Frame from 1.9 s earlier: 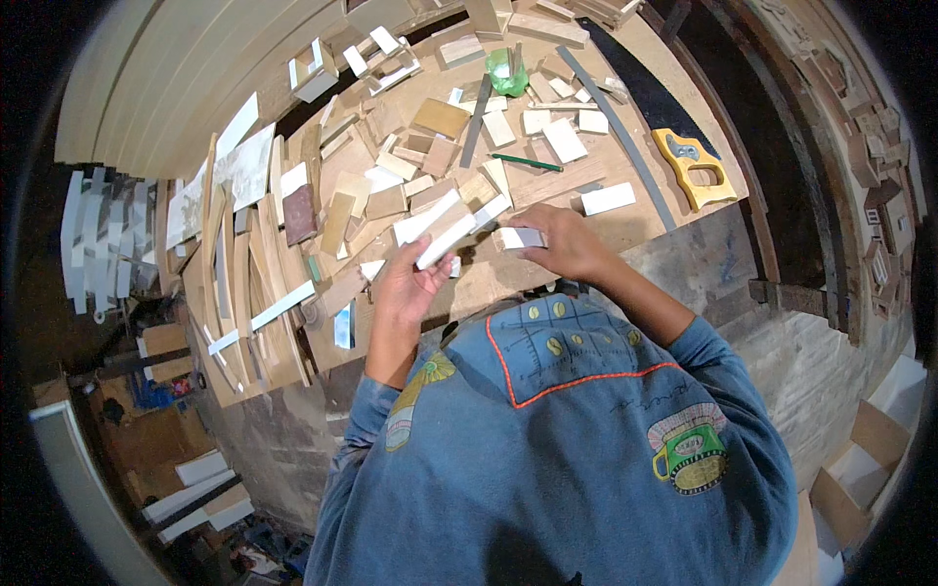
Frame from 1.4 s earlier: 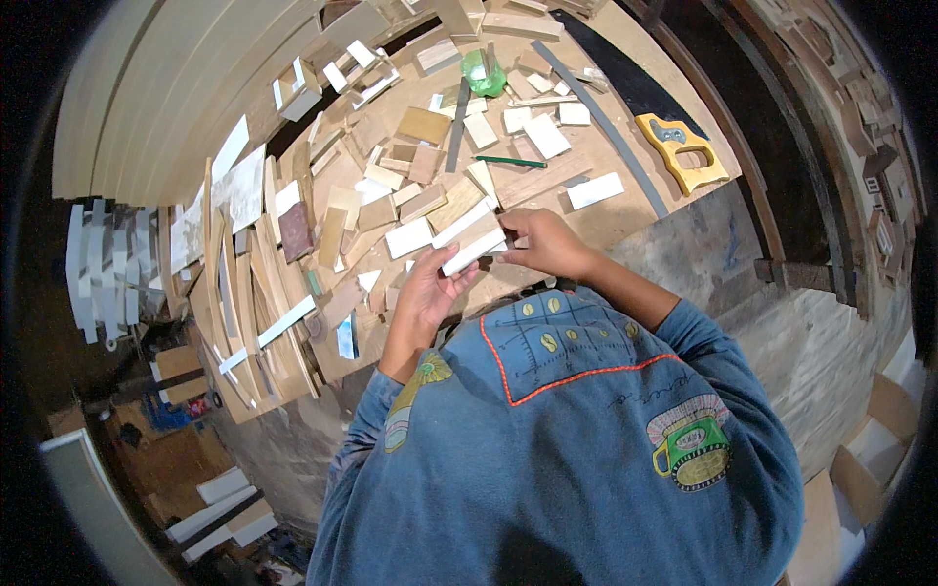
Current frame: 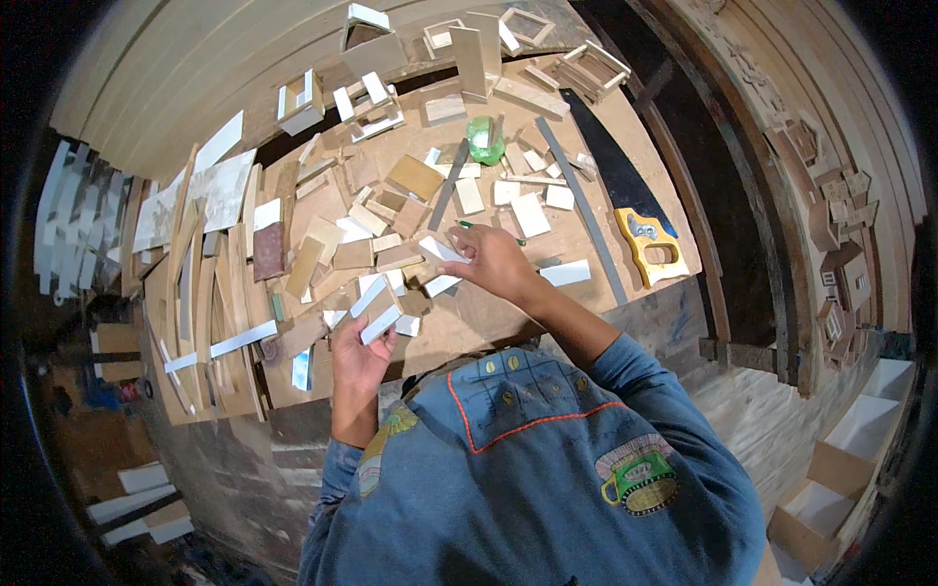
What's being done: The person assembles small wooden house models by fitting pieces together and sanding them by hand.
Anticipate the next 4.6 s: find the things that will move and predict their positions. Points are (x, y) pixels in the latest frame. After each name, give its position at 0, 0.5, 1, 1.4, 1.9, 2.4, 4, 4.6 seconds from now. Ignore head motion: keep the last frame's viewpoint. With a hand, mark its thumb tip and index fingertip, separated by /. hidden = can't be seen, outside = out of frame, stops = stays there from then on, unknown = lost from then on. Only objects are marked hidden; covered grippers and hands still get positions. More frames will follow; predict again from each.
wooden house assembly with two white strips: (375, 308) (378, 310) (380, 320) (392, 311) (399, 309) (439, 286) (469, 296) (457, 278)
small white-faced wood block: (469, 195) (469, 195) (469, 195) (466, 194) (473, 242) (521, 229) (512, 267) (500, 258)
long gray metal ruler: (585, 207) (578, 198) (587, 195) (586, 181) stops
left hand: (358, 318)/(370, 300) (361, 321)/(372, 304) (364, 331)/(372, 313) (376, 322)/(381, 304) (381, 318)/(385, 298) (418, 295)/(420, 276) (448, 298)/(451, 279) (436, 281)/(441, 276)
right hand: (449, 264)/(459, 242) (559, 161)/(564, 138) (540, 156)/(549, 141) (466, 217)/(475, 195) (491, 263)/(475, 240) (540, 232)/(508, 223) (510, 289)/(495, 290) (496, 264)/(493, 273)

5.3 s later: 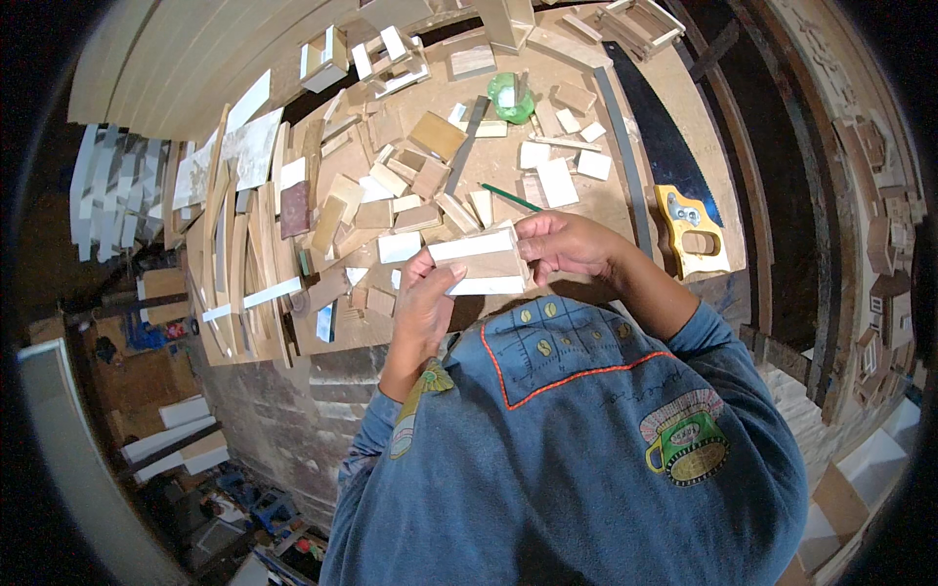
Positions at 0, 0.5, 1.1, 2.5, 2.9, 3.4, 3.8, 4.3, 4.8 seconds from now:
wooden house assembly with two white strips: (478, 262) (459, 245) (454, 250) (469, 257) (432, 265) (350, 292) (376, 310) (398, 262) (408, 261)
small white-faced wood block: (523, 253) (497, 219) (505, 235) (517, 235) (568, 189) (514, 226) (490, 191) (528, 206) (485, 202)
left hand: (455, 266)/(459, 239) (434, 256)/(437, 239) (434, 260)/(447, 246) (453, 257)/(459, 246) (415, 270)/(419, 256) (337, 309)/(338, 301) (361, 320)/(361, 313) (384, 273)/(385, 266) (396, 273)/(397, 265)
right hand: (517, 248)/(507, 254) (512, 241)/(512, 216) (500, 261)/(507, 198) (515, 253)/(506, 207) (563, 190)/(560, 175) (519, 249)/(513, 222) (492, 208)/(483, 179) (529, 228)/(524, 193) (440, 172)/(429, 166)

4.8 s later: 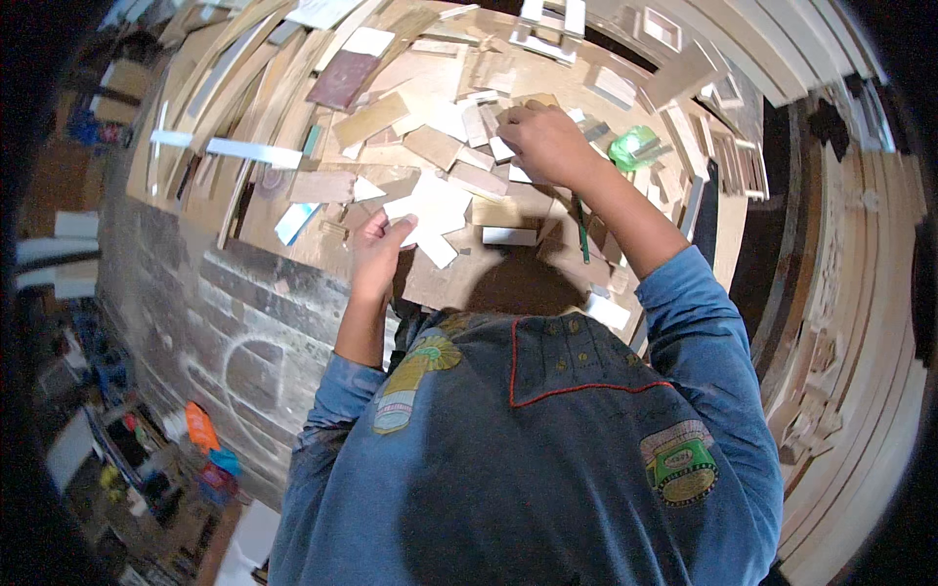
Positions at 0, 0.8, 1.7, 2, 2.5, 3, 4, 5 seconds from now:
small white-faced wood block: (558, 215) (506, 165) (521, 225) (542, 242) (529, 233) (550, 254) (516, 289) (514, 296)
small brown plywood block: hidden (482, 163) (498, 220) (520, 246) (503, 234) (536, 247) (448, 273) (404, 326)
left hand: (411, 217)/(412, 208) (452, 159)/(498, 172) (525, 236)/(494, 148) (549, 284)/(477, 133) (514, 244)/(507, 178) (487, 232)/(527, 239) (431, 245)/(481, 256) (396, 352)/(422, 332)
right hand: (521, 152)/(516, 140) (500, 168)/(491, 154) (534, 241)/(502, 190) (558, 303)/(529, 170) (542, 292)/(537, 199) (544, 272)/(528, 244) (507, 309)/(530, 284) (413, 355)/(413, 332)

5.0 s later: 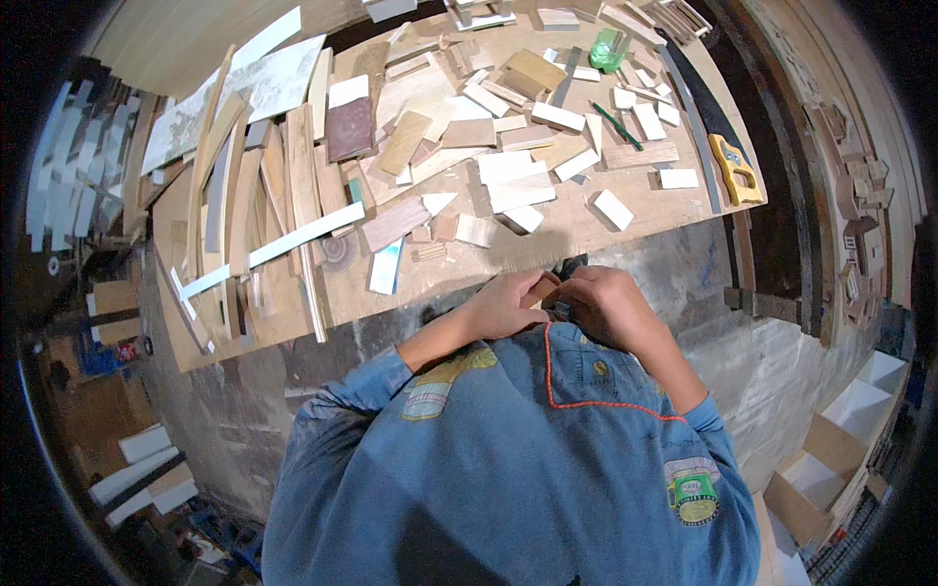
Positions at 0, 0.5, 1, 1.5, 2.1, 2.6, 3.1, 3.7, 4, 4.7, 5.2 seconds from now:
small brown plywood block: (544, 290) (521, 275) (532, 288) (493, 257) (532, 230) (609, 210) (666, 182) (608, 240) (549, 256) (428, 282) (371, 320)
left hand: (551, 317)/(559, 288) (528, 297)/(536, 261) (526, 315)/(539, 269) (488, 243)/(522, 237) (516, 227)/(534, 212) (615, 210)/(604, 188) (663, 197)/(648, 154) (629, 245)/(626, 224) (576, 268)/(559, 226) (462, 275)/(436, 252) (401, 315)/(373, 296)
right hand: (568, 306)/(556, 287) (544, 285)/(545, 271) (542, 301)/(541, 278) (599, 292)/(603, 300) (590, 238)/(582, 226) (636, 225)/(638, 221) (686, 199)/(682, 176) (622, 169)/(612, 166) (584, 84)/(575, 77) (386, 123)/(363, 116) (359, 106)/(349, 101)

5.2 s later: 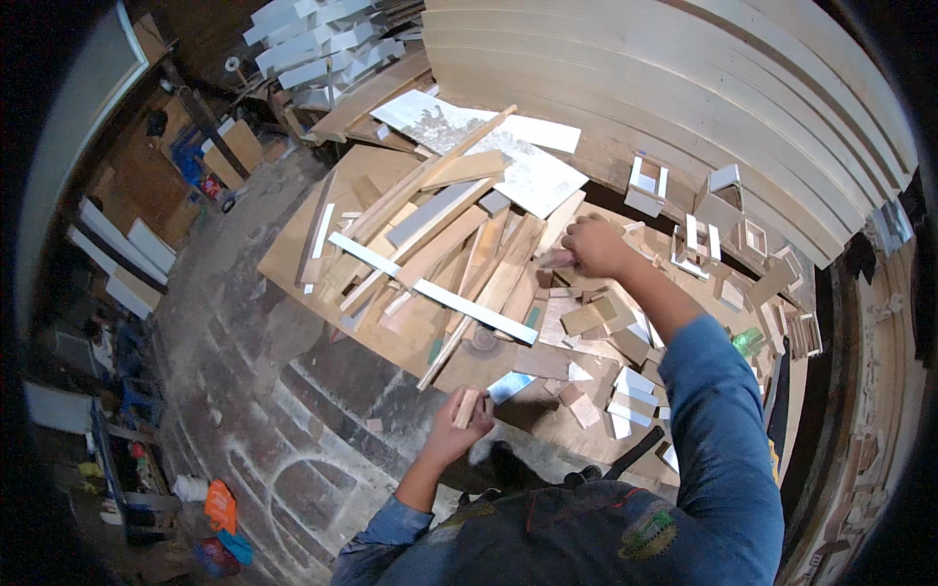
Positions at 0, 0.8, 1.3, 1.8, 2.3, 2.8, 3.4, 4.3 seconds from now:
small brown plywood block: (466, 407) (569, 472) (631, 504) (655, 544) (664, 541) (675, 537) (604, 553) hidden
sanding block with maroon sandpaper: (558, 258) (591, 477) (673, 504) (704, 533) (680, 567) (731, 549) (643, 568) outside
left hand: (491, 423)/(482, 394) (578, 481)/(604, 452) (643, 513)/(660, 489) (664, 547)/(682, 526) (661, 543)/(687, 516) (671, 555)/(690, 539) (629, 553)/(637, 531) (665, 554)/(672, 540)
right hand: (577, 262)/(574, 252) (569, 500)/(598, 455) (646, 512)/(695, 476) (676, 535)/(725, 498) (647, 566)/(705, 528) (723, 548)/(749, 506) (626, 573)/(653, 538) outside/(697, 553)

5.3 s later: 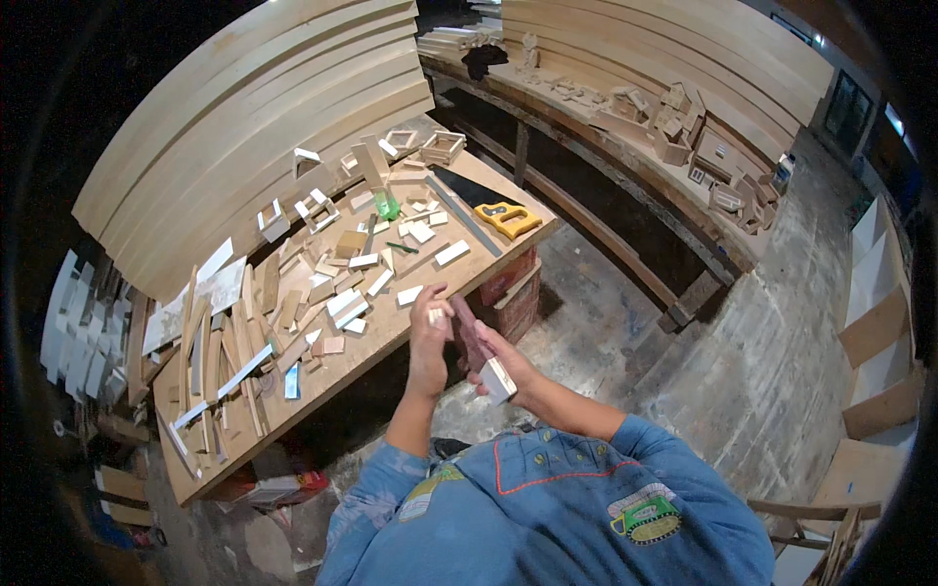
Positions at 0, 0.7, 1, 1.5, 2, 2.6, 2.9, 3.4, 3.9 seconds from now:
small brown plywood block: (437, 316) (458, 347) (467, 359) hidden hidden hidden (459, 332) (480, 346) hidden
sanding block with maroon sandpaper: (478, 346) (484, 337) (489, 344) (481, 356) (464, 336) (442, 345) (491, 316) (497, 325) (487, 343)
left hand: (439, 313)/(451, 314) (487, 374)/(489, 331) (475, 368)/(481, 326) (478, 370)/(478, 341) (475, 345)/(471, 332) (464, 347)/(458, 331) (479, 333)/(470, 318) (468, 328)/(487, 335) (494, 364)/(493, 350)
right hand: (477, 317)/(458, 301) (485, 367)/(488, 308) (489, 377)/(490, 314) (487, 389)/(484, 326) (470, 367)/(472, 308) (448, 362)/(449, 308) (488, 307)/(482, 287) (493, 341)/(501, 302) (491, 370)/(492, 315)

